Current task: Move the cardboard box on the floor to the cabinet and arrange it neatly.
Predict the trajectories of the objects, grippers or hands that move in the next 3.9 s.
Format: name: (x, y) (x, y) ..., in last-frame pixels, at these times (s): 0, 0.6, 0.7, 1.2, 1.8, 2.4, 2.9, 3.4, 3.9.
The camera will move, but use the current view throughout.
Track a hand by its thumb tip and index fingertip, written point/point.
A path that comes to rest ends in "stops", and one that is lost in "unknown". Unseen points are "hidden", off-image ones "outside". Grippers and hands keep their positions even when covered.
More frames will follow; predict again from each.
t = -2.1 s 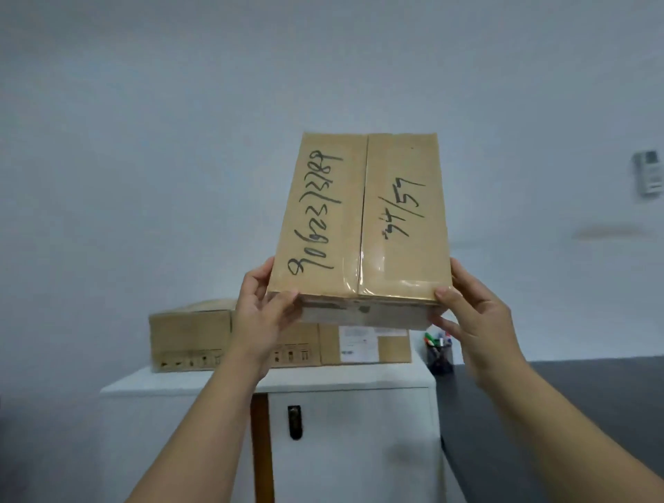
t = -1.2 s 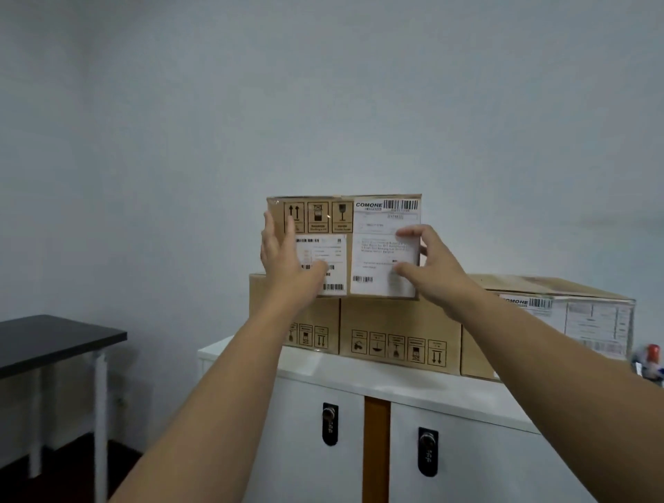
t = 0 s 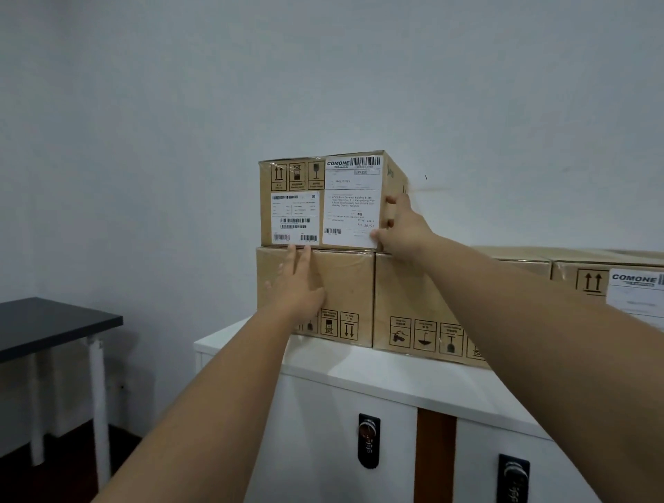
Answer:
left hand: (322, 290)/(305, 244) (361, 294)/(343, 244) (391, 297)/(373, 245) outside unknown
right hand: (373, 230)/(388, 198) (439, 251)/(435, 211) (496, 259)/(485, 212) outside unknown

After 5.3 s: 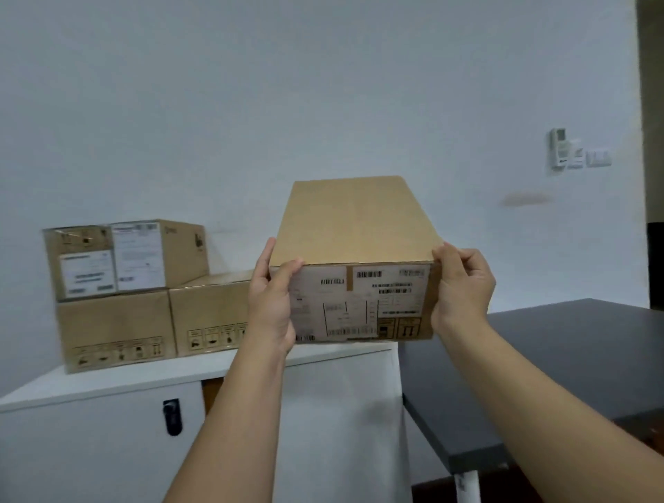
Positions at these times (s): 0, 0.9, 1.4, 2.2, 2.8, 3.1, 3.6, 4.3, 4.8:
plain-topped cardboard box with shipping labels: (355, 259) (221, 252) stops
left hand: (305, 262)/(281, 238) (181, 268)/(152, 263) (215, 302)/(198, 280) (447, 309)/(433, 280) outside outside outside outside outside
right hand: (435, 248)/(445, 262) (264, 241)/(278, 217) (264, 292)/(262, 260) (501, 320)/(494, 300) outside outside outside outside outside

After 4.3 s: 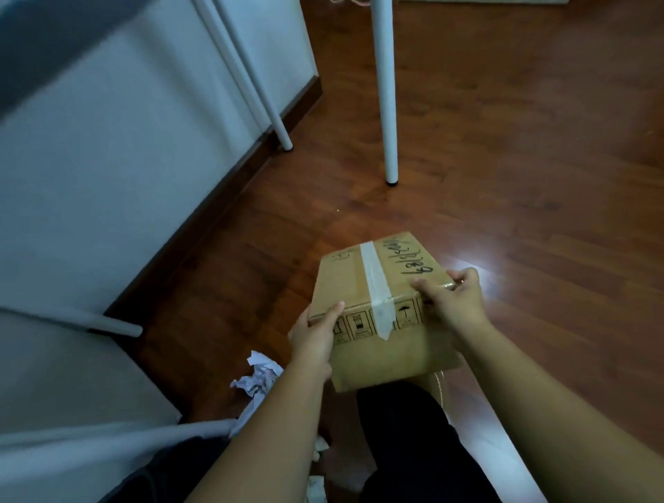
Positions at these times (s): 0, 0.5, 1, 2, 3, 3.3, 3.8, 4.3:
cardboard box with white tape stripe: (384, 309) (540, 189) hidden hidden hidden hidden hidden hidden
left hand: (345, 299)/(328, 305) (333, 193)/(271, 149) unknown
right hand: (410, 279)/(444, 277) (624, 191)/outside unknown

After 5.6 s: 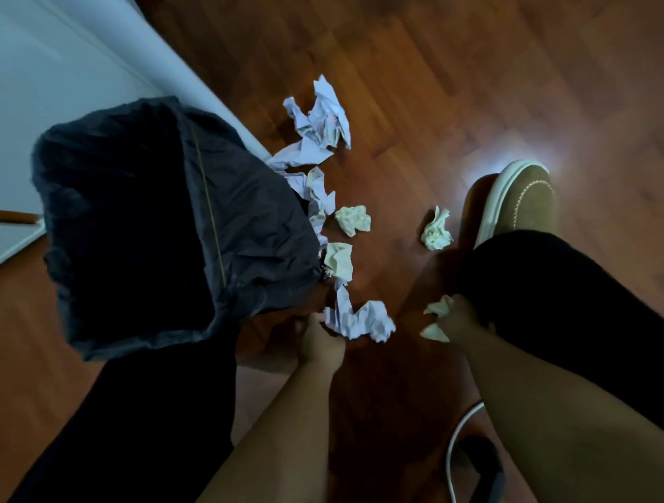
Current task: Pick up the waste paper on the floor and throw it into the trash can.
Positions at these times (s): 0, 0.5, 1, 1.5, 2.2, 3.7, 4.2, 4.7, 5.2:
crumpled white paper: (359, 317) (375, 313) (373, 297) (306, 267) (169, 267) stops
crumpled pale yellow paper: (337, 261) (337, 261) (347, 251) (242, 181) hidden hidden hidden hidden hidden
crumpled pale yellow paper: (438, 319) (419, 254) (424, 230) (375, 110) hidden hidden hidden hidden hidden
crumpled pale yellow paper: (437, 230) (437, 227) (435, 254) (354, 193) hidden hidden hidden hidden hidden
crumpled pale yellow paper: (353, 220) (353, 220) (353, 220) (353, 220) (353, 220) (381, 187) (348, 137) (316, 148) (254, 170)
long crumpled white paper: (309, 187) (309, 187) (309, 187) (309, 187) (309, 187) (315, 155) (329, 179) (305, 153) (298, 22)
large crumpled white paper: (320, 116) (320, 116) (320, 116) (320, 116) (320, 116) (320, 116) (320, 116) (333, 140) (383, 148)
left hand: (340, 334)/(329, 320) (371, 335)/(380, 290) (378, 302)/(365, 276) (316, 325)/(264, 228) (110, 253)/(29, 188) (304, 192)/(306, 177) (323, 214)/(328, 194) (310, 197)/(305, 187) (313, 161)/(308, 144)
right hand: (435, 312)/(433, 302) (417, 258)/(425, 253) (424, 241)/(427, 228) (360, 155)/(347, 116) (132, 89)/(140, 80) (380, 201)/(385, 197) (342, 155)/(341, 115) (347, 164)/(349, 151) (382, 174)/(392, 191)

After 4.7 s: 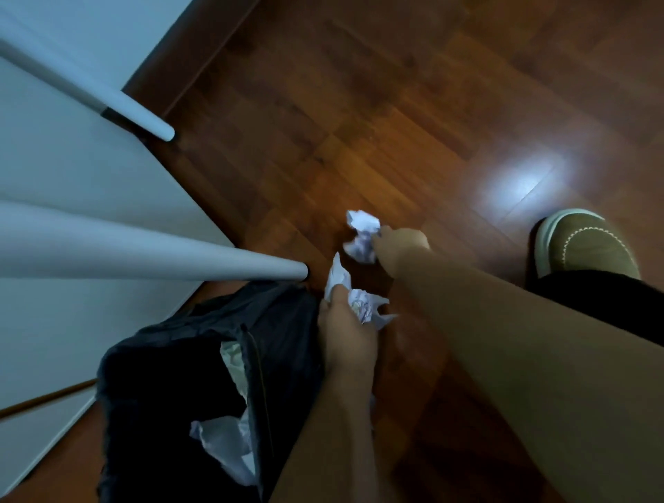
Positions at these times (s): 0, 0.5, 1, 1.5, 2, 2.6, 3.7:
trash can with black liner: (207, 399) (207, 399) (207, 399) (225, 458) (237, 430) (212, 442) (155, 331)
crumpled pale yellow paper: (367, 291) (328, 391) outside outside hidden hidden hidden
long crumpled white paper: (355, 296) (466, 496) hidden hidden hidden hidden hidden
large crumpled white paper: (363, 235) (435, 260) outside outside outside stops
left hand: (359, 311)/(351, 301) (374, 321)/(367, 310) outside/(63, 486) outside outside outside (65, 429)/(52, 431)
right hand: (384, 258)/(381, 241) (437, 282)/(452, 296) (202, 456)/(175, 370) (128, 439)/(185, 422) (121, 411)/(137, 385) (212, 430)/(245, 397) (165, 315)/(180, 297)

